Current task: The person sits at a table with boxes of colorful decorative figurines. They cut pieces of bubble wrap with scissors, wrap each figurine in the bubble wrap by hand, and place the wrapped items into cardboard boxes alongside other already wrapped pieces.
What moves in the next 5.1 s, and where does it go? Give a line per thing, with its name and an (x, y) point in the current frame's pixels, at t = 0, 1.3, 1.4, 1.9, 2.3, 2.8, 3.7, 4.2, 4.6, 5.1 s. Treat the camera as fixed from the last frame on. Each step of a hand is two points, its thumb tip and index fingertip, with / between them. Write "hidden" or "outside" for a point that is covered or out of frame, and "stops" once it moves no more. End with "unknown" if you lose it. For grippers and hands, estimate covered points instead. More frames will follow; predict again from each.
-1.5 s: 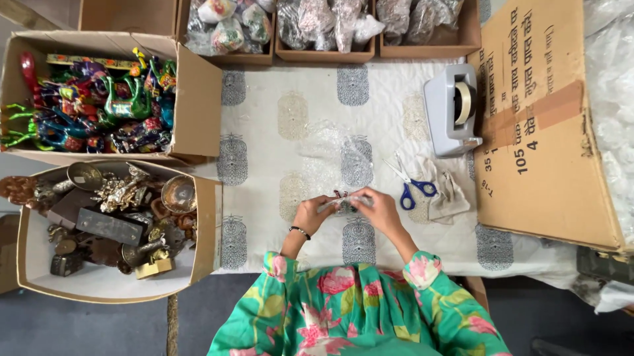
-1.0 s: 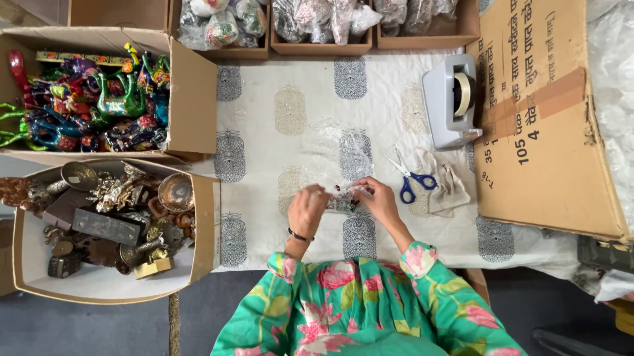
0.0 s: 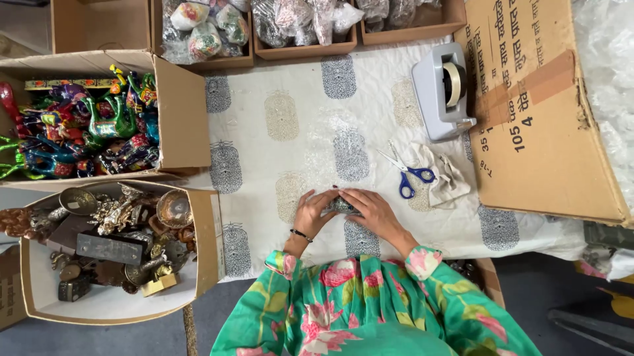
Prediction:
small figurine in bubble wrap: (341, 204) (341, 189) (341, 190) (348, 188) (346, 193) (341, 189) (333, 193) (334, 191) (339, 195) (342, 185)
left hand: (337, 213)/(337, 193) (303, 196)/(296, 186) (333, 204)/(329, 186) (358, 219)/(347, 186) (353, 219)/(338, 181) (337, 202)/(333, 178) (322, 199)/(320, 200) (284, 200)/(275, 193) (323, 175)/(308, 162) (333, 176)/(327, 176)
right hand: (348, 220)/(342, 192) (349, 182)/(355, 178) (348, 182)/(355, 179) (388, 176)/(387, 163) (349, 214)/(345, 179) (355, 195)/(339, 177) (342, 181)/(362, 186) (343, 182)/(363, 183) (347, 189)/(355, 172) (338, 207)/(334, 189)

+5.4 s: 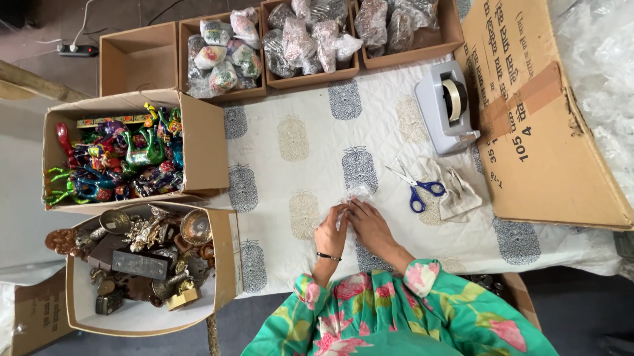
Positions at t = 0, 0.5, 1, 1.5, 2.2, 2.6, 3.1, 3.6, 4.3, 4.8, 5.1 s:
small figurine in bubble wrap: (352, 203) (340, 214) (337, 213) (328, 224) (340, 235) (334, 226) (332, 228) (349, 223) (334, 235) stops
left hand: (345, 215)/(343, 206) (352, 231)/(347, 216) (342, 227)/(335, 217) (334, 239)/(340, 232) (336, 239)/(336, 233) (330, 232)/(323, 221) (329, 226)/(327, 222) (331, 227)/(331, 227) (323, 227)/(320, 226) (264, 207)/(265, 209) outside
right hand: (354, 229)/(346, 212) (353, 221)/(342, 206) (352, 219)/(347, 213) (346, 231)/(335, 220) (350, 234)/(348, 233) (339, 224)/(343, 223) (335, 231)/(335, 221) (349, 206)/(352, 202) (342, 228)/(339, 225) (341, 225)/(340, 221) (346, 225)/(345, 221)

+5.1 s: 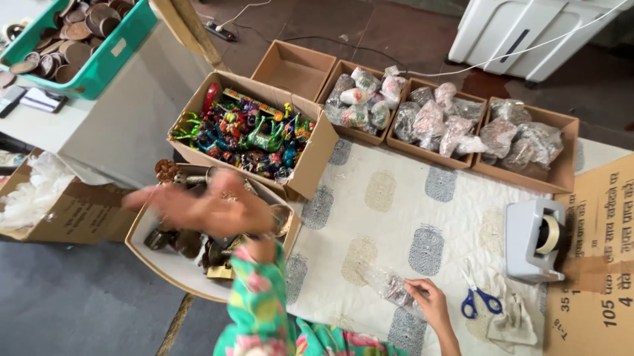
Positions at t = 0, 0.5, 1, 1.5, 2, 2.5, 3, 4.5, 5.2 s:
small figurine in bubble wrap: (393, 289) (393, 286) (401, 285) (398, 266) (401, 265) (395, 266) (398, 274) (397, 267) (405, 275)
left hand: (210, 179)/(202, 177) (168, 120)/(164, 132) (413, 206)/(413, 203) (369, 221)/(365, 209) (354, 218)/(351, 219) (299, 223)/(296, 219) (301, 224)/(292, 214) (394, 198)/(387, 178) (405, 270)/(406, 269)
right hand: (407, 286)/(406, 282) (406, 284)/(404, 280) (408, 279)/(409, 276) (416, 268)/(414, 262) (418, 269)/(418, 263) (410, 265)/(409, 260) (413, 274)/(413, 269) (412, 265)/(409, 259) (420, 272)/(416, 266)

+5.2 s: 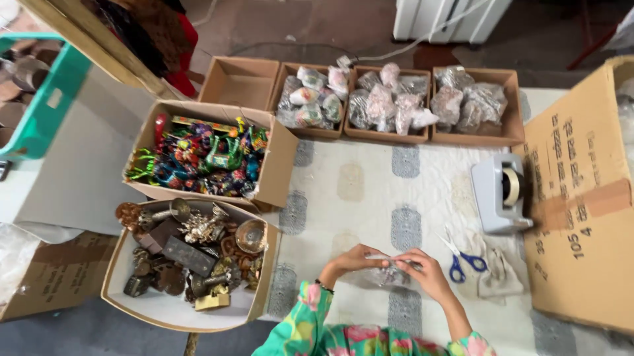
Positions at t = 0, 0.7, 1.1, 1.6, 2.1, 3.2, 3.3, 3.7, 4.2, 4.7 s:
small figurine in bubble wrap: (386, 270) (386, 265) (378, 270) (386, 273) (390, 287) (384, 283) (386, 281) (381, 281) (381, 275) (372, 255)
left hand: (385, 265)/(388, 262) (385, 261)/(384, 248) (359, 158)/(378, 159) (336, 185)/(362, 196) (323, 234)/(358, 247) (383, 278)/(383, 272) (380, 275)/(381, 270) (373, 277)/(374, 271) (374, 271)/(375, 265) (372, 256)/(369, 248)
right hand: (399, 264)/(394, 259) (392, 262)/(391, 251) (391, 268)/(393, 262) (396, 273)/(398, 266) (394, 286)/(396, 278) (396, 271)/(396, 262) (412, 223)/(410, 223) (406, 191)/(398, 187) (402, 205)/(399, 187) (390, 209)/(392, 209)

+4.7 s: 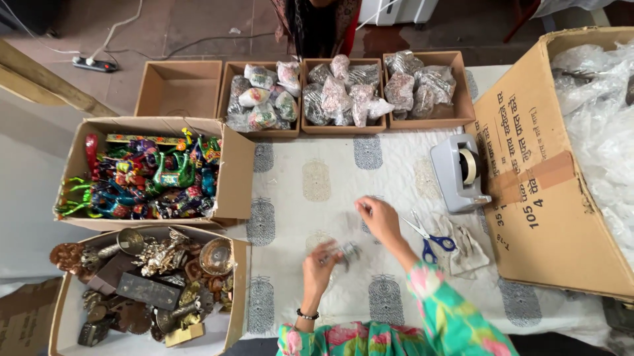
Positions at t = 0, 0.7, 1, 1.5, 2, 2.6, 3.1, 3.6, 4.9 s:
small figurine in bubble wrap: (345, 255) (362, 247) (370, 254) (384, 272) (374, 260) (371, 262) (357, 270) (317, 282) (309, 274)
left hand: (345, 256)/(341, 248) (356, 257)/(350, 232) (359, 261)/(345, 233) (382, 275)/(380, 260) (370, 263)/(366, 252) (364, 263)/(360, 253) (352, 271)/(348, 260) (313, 283)/(312, 272) (305, 278)/(305, 268)
right hand: (356, 205)/(358, 204) (362, 250)/(364, 253) (369, 257)/(386, 241) (389, 272)/(388, 265) (486, 187)/(498, 184) (481, 191)/(484, 193) (486, 193)/(487, 190) (481, 188)/(481, 186) (480, 190)/(480, 189)

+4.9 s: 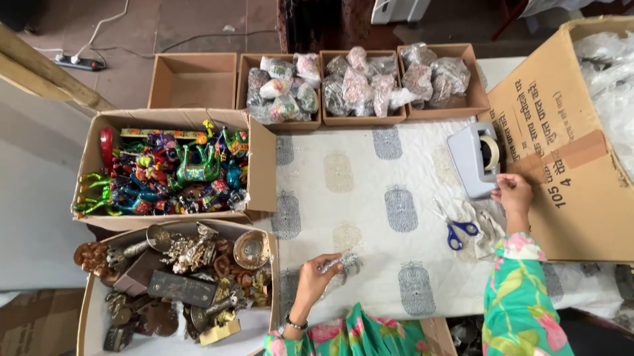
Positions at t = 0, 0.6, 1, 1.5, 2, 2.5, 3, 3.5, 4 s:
small figurine in bubble wrap: (344, 263) (341, 265) (342, 267) (341, 266) (345, 269) (373, 223) (367, 199) (376, 203) (375, 201)
left hand: (341, 268)/(338, 258) (338, 267)/(336, 257) (339, 266)/(337, 256) (336, 273)/(334, 261) (343, 271)/(340, 260) (367, 227)/(363, 216) (361, 196)/(359, 190) (369, 202)/(367, 195) (369, 200)/(367, 193)
right hand: (498, 177)/(498, 176) (498, 177)/(497, 175) (498, 176)/(497, 175) (499, 175)/(499, 173) (500, 173)/(500, 173) (511, 174)/(511, 169) (507, 175)/(521, 176) (512, 192)/(525, 194) (515, 193)/(524, 191)

